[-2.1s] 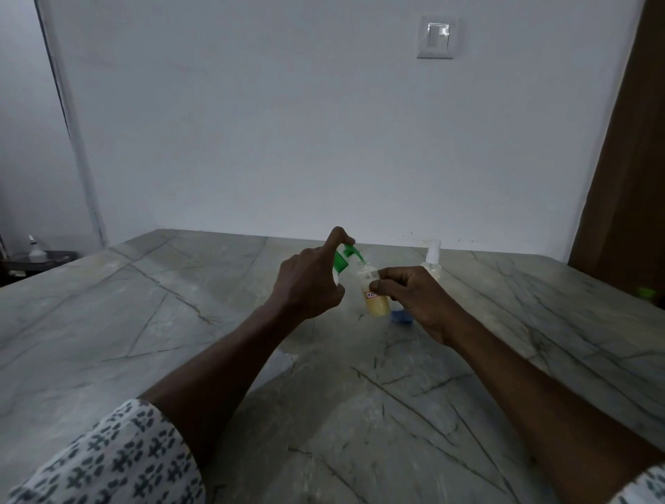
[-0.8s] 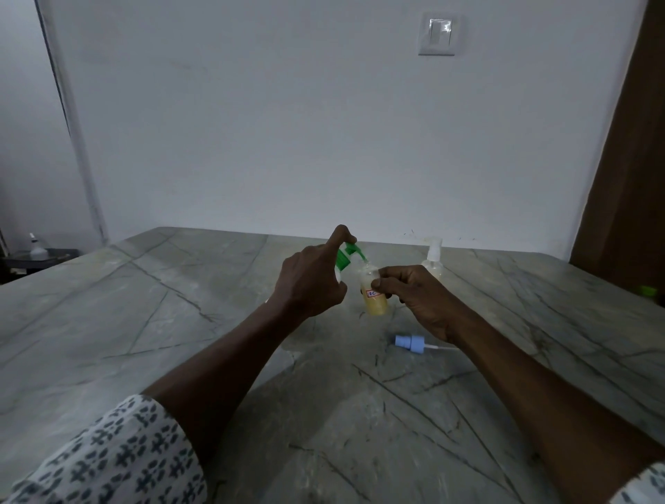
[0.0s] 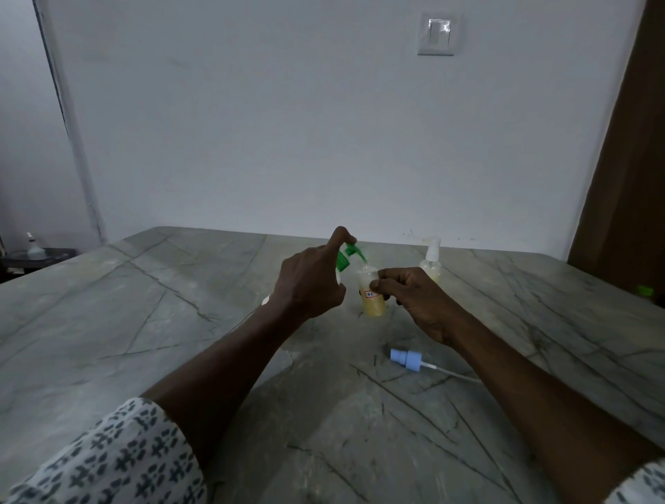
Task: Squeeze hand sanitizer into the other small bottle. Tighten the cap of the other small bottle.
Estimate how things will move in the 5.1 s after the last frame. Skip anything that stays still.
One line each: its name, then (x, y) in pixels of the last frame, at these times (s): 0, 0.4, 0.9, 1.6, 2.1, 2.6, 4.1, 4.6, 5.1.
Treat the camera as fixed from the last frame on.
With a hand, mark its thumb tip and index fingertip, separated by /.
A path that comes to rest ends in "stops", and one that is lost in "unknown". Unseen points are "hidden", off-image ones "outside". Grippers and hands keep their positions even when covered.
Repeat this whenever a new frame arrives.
white bottle with green pump: (324, 276) (324, 277) (324, 277) (324, 276) (324, 276) (324, 271) (301, 268) stops
blue spray cap with tube: (410, 360) (410, 360) (410, 360) (410, 360) (410, 360) (410, 360) (410, 360) (410, 360) (408, 346)
left hand: (343, 279)/(347, 235) (343, 281)/(351, 230) (342, 280)/(350, 230) (344, 279)/(349, 230) (343, 278)/(349, 236) (346, 276)/(347, 217) (316, 242)/(259, 202) (366, 307)/(352, 278) (388, 305)/(356, 264)
right hand: (376, 279)/(365, 282) (378, 277)/(368, 280) (379, 276)/(367, 278) (378, 276)/(366, 277) (375, 279)/(364, 280) (375, 271)/(367, 267) (371, 306)/(370, 298) (373, 313)/(372, 298) (400, 359)/(393, 346)

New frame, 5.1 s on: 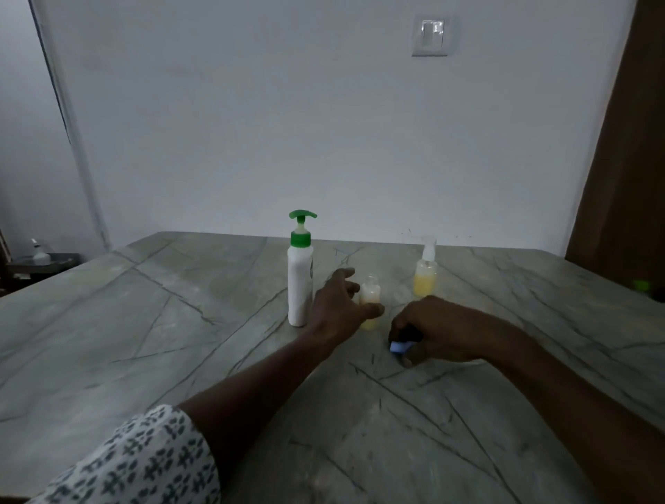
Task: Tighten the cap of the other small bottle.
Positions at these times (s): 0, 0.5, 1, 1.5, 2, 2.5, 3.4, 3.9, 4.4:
blue spray cap with tube: (403, 347) (436, 214) (413, 240) (371, 272) stops
left hand: (385, 307)/(354, 267) (384, 314)/(369, 289) stops
right hand: (397, 359)/(391, 346) (436, 214)/(438, 213) (410, 238)/(414, 236) (371, 277)/(369, 258) (368, 274)/(363, 272) (358, 275)/(364, 268) (360, 278)/(372, 278) (366, 276)/(365, 266) (366, 280)/(367, 274)

